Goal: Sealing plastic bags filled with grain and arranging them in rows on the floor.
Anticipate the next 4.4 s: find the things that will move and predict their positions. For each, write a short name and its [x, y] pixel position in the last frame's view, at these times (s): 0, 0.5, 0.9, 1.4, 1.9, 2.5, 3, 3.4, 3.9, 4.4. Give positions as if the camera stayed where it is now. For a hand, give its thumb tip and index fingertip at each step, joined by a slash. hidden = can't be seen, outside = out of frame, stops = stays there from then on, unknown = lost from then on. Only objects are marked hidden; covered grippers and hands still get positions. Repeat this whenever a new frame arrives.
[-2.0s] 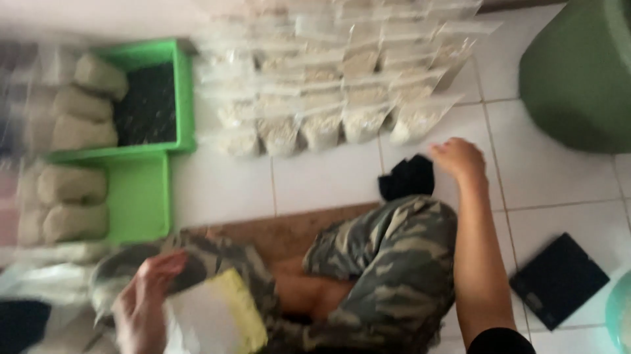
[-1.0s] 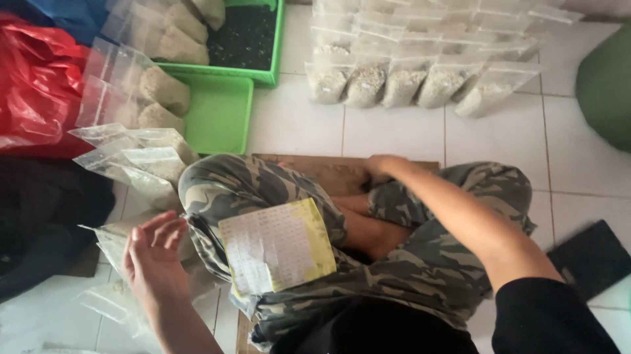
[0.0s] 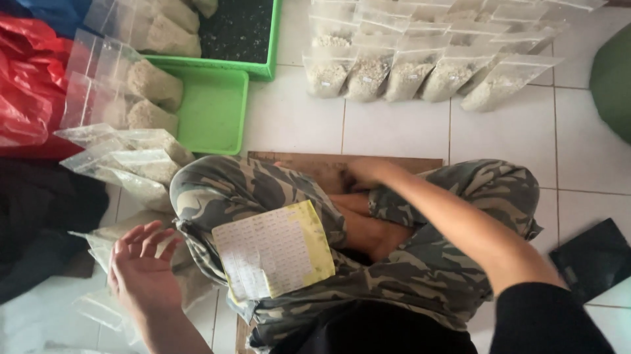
black cloth: [348, 179] [279, 137] [394, 147] [282, 166] [325, 167] [271, 149] [283, 168] [351, 177] [428, 142] [260, 128]
left hand: [121, 247]/[137, 232] [136, 243]/[149, 227] [123, 245]/[133, 228] [125, 246]/[134, 227] [134, 240]/[140, 219] [127, 240]/[133, 218] [200, 197]/[211, 180] [256, 161]/[264, 150] [194, 124]/[201, 115] [188, 122]/[197, 112]
right hand: [353, 191]/[345, 189] [285, 130]/[287, 126] [389, 140]/[390, 132] [280, 161]/[282, 156] [329, 161]/[328, 158] [273, 140]/[277, 131] [292, 187]/[289, 178] [362, 189]/[353, 186] [419, 138]/[423, 134] [258, 152]/[258, 140]

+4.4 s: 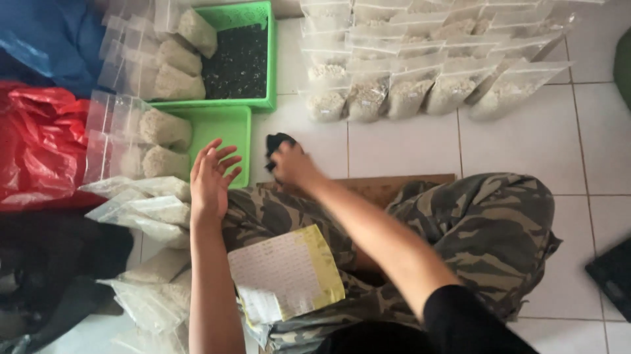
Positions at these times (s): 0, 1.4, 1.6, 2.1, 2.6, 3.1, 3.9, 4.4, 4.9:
black cloth: [277, 148] [295, 134] [265, 134] [497, 153] [370, 142] [260, 158] [389, 172] [358, 171] [380, 184]
left hand: [210, 152]/[217, 142] [225, 147]/[235, 137] [229, 147]/[239, 139] [225, 155]/[235, 145] [215, 151]/[225, 141] [212, 150]/[225, 142] [378, 148]/[356, 127] [337, 140]/[343, 150] [377, 162]/[358, 153]
right hand: [277, 172]/[276, 159] [291, 154]/[297, 134] [273, 141]/[274, 123] [492, 156]/[506, 143] [366, 162]/[365, 151] [264, 163]/[257, 154] [399, 144]/[381, 145] [383, 179]/[374, 167] [403, 160]/[406, 148]

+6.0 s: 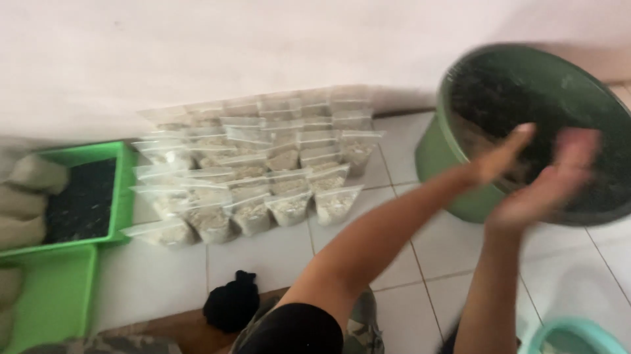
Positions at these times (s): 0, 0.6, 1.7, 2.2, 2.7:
clear zip bag of grain: [39, 174] [39, 174] [39, 174] [26, 172] [46, 252]
left hand: [528, 143]/[517, 141] [259, 266]/[264, 227] [58, 166]/[50, 173] [18, 170]/[25, 168] [32, 239]/[33, 234]
right hand: [559, 178]/[563, 133] [290, 238]/[284, 220] unknown

